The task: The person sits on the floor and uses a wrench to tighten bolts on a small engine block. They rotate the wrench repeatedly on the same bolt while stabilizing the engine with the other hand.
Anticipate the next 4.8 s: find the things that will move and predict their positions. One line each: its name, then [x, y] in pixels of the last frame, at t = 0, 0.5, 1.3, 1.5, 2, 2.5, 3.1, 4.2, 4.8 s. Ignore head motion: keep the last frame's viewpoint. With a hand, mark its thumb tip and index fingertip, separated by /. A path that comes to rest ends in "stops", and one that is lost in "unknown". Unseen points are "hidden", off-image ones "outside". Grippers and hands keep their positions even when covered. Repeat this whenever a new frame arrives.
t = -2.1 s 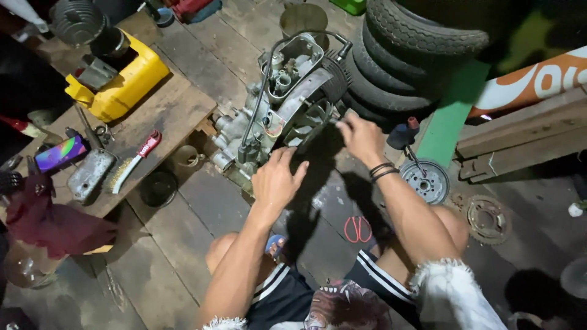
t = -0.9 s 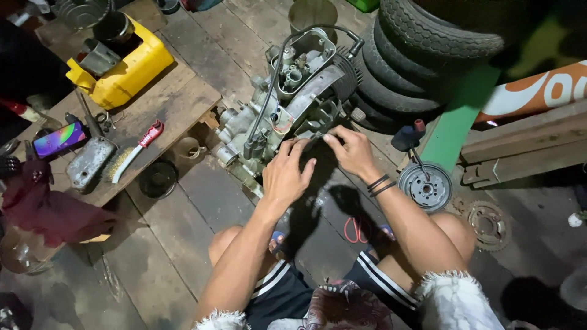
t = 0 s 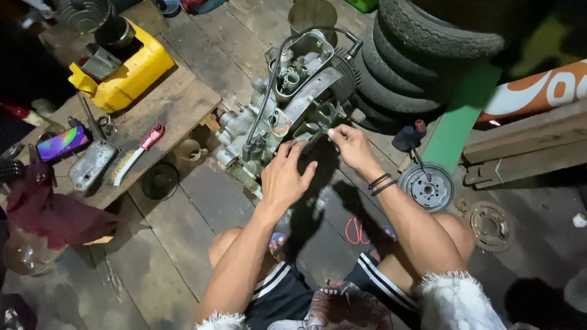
metal socket wrench: [329, 134] [329, 138] [324, 143] [326, 141] [321, 141] [319, 140] [348, 130] [327, 133] [335, 130]
right hand: [331, 132]/[330, 140] [330, 133]/[328, 142] [326, 134]/[321, 146] [329, 131]/[323, 143] [324, 132]/[321, 145] [321, 132]/[317, 144] [350, 125]/[345, 136] [328, 133]/[334, 133] [336, 127]/[336, 137]

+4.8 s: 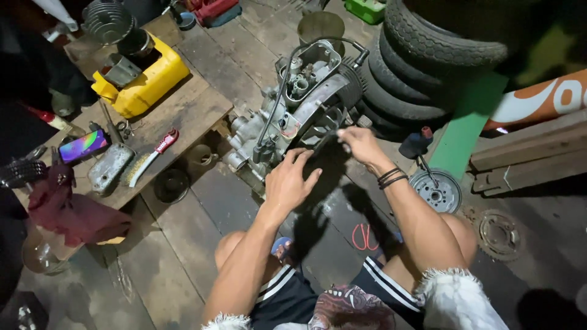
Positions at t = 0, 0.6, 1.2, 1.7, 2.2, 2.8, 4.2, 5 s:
metal socket wrench: [340, 136] [358, 135] [353, 129] [363, 121] [343, 112] [336, 115] stops
left hand: [319, 172]/[310, 153] [313, 172]/[298, 155] [315, 166]/[306, 149] [328, 155]/[321, 135] [323, 158]/[314, 140] [323, 158]/[315, 141] [324, 156]/[315, 140] [324, 156]/[311, 129]
right hand: [341, 132]/[341, 143] [360, 128]/[360, 140] [356, 133]/[357, 129] [366, 122]/[367, 116] [345, 111]/[350, 105] [336, 113]/[348, 112] [333, 109]/[343, 105] [334, 113]/[341, 108]

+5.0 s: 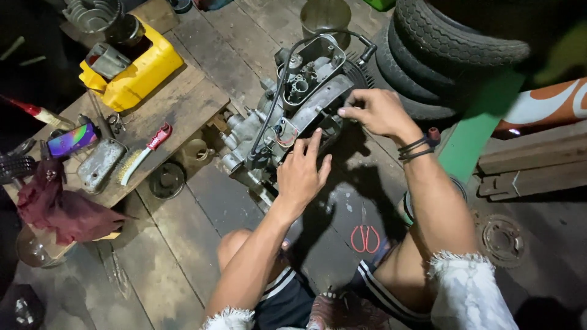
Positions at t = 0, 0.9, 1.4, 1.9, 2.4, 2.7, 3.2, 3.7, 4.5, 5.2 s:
metal socket wrench: [343, 112] [347, 119] [338, 112] [356, 118] [357, 117] [370, 101] [373, 119] [349, 129] [346, 131] [347, 126]
right hand: [342, 113]/[350, 107] [347, 120]/[359, 113] [336, 113]/[346, 105] [358, 115]/[370, 111] [358, 118]/[369, 112] [377, 99]/[374, 98] [379, 115]/[378, 112] [347, 127]/[348, 131] [345, 129]/[348, 136] [346, 124]/[348, 131]

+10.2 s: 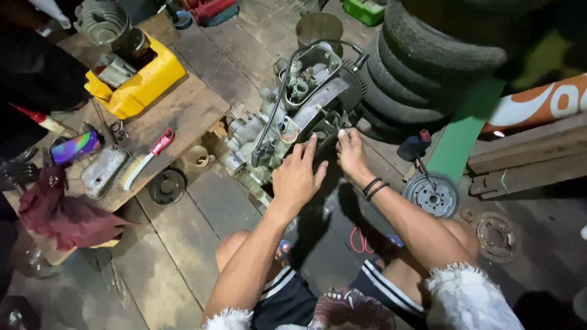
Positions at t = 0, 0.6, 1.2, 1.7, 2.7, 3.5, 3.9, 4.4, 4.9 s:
right hand: [342, 131]/[340, 139] [344, 131]/[342, 138] [345, 132]/[344, 139] [345, 131]/[344, 137] [345, 134]/[339, 145] [345, 133]/[341, 143] [347, 134]/[345, 143] [349, 136]/[354, 131] [345, 134]/[351, 130]

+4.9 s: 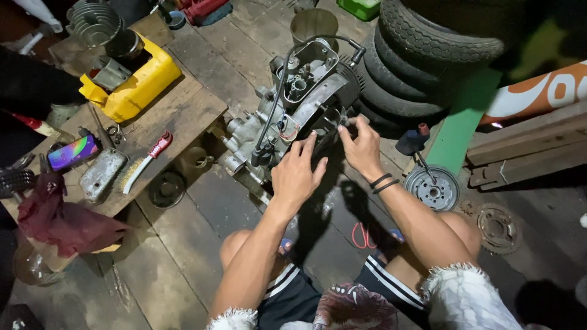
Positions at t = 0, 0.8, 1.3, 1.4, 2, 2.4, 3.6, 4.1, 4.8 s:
metal socket wrench: [343, 126] [340, 134] [341, 139] [340, 139] [343, 140] [341, 137] [343, 132] [345, 126] [345, 124]

